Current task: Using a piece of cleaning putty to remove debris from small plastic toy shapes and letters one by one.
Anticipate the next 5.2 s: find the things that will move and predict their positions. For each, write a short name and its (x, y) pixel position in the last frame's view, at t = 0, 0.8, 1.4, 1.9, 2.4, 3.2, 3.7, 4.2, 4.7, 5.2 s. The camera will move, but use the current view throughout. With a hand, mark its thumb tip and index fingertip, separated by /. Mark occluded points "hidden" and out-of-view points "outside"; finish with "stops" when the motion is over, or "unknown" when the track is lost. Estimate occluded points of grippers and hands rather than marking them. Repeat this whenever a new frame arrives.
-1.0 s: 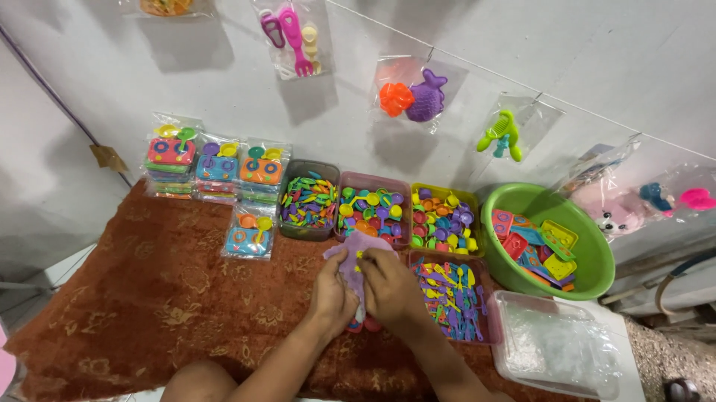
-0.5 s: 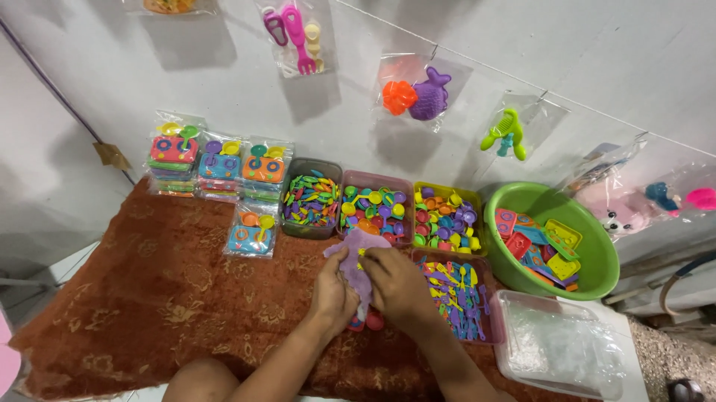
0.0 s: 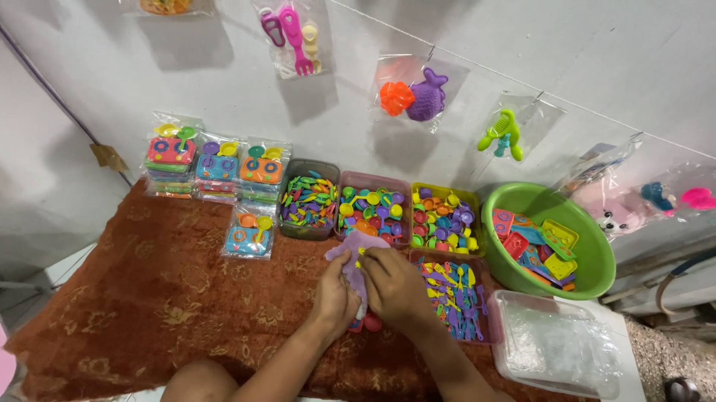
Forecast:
small yellow plastic toy piece: (360, 257) (355, 266) (371, 251) (359, 257) (353, 266) (360, 266) (361, 263) (355, 267) stops
left hand: (344, 256)/(365, 250) (342, 257)/(364, 251) (345, 258)/(365, 252) (340, 256)/(360, 252) (340, 253)/(362, 247) (342, 249)/(355, 249) stops
right hand: (365, 273)/(360, 257) (361, 284)/(355, 270) (374, 264)/(372, 252) (362, 274)/(358, 258) (362, 284)/(353, 267) (371, 276)/(362, 270) (369, 275)/(364, 269) (360, 276)/(352, 269) (359, 278)/(354, 275) (356, 276)/(353, 276)

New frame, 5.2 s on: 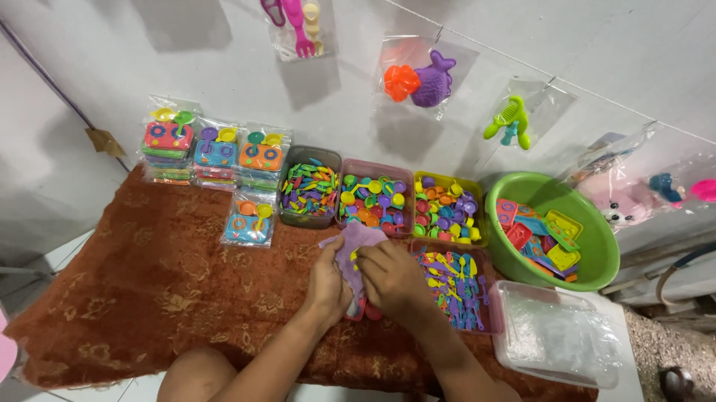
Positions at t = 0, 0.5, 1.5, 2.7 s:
small yellow plastic toy piece: (354, 259) (363, 254) (370, 248) (370, 250)
right hand: (359, 265)/(355, 264) (368, 260)/(364, 258) (375, 253)/(372, 253) (376, 262)/(372, 251)

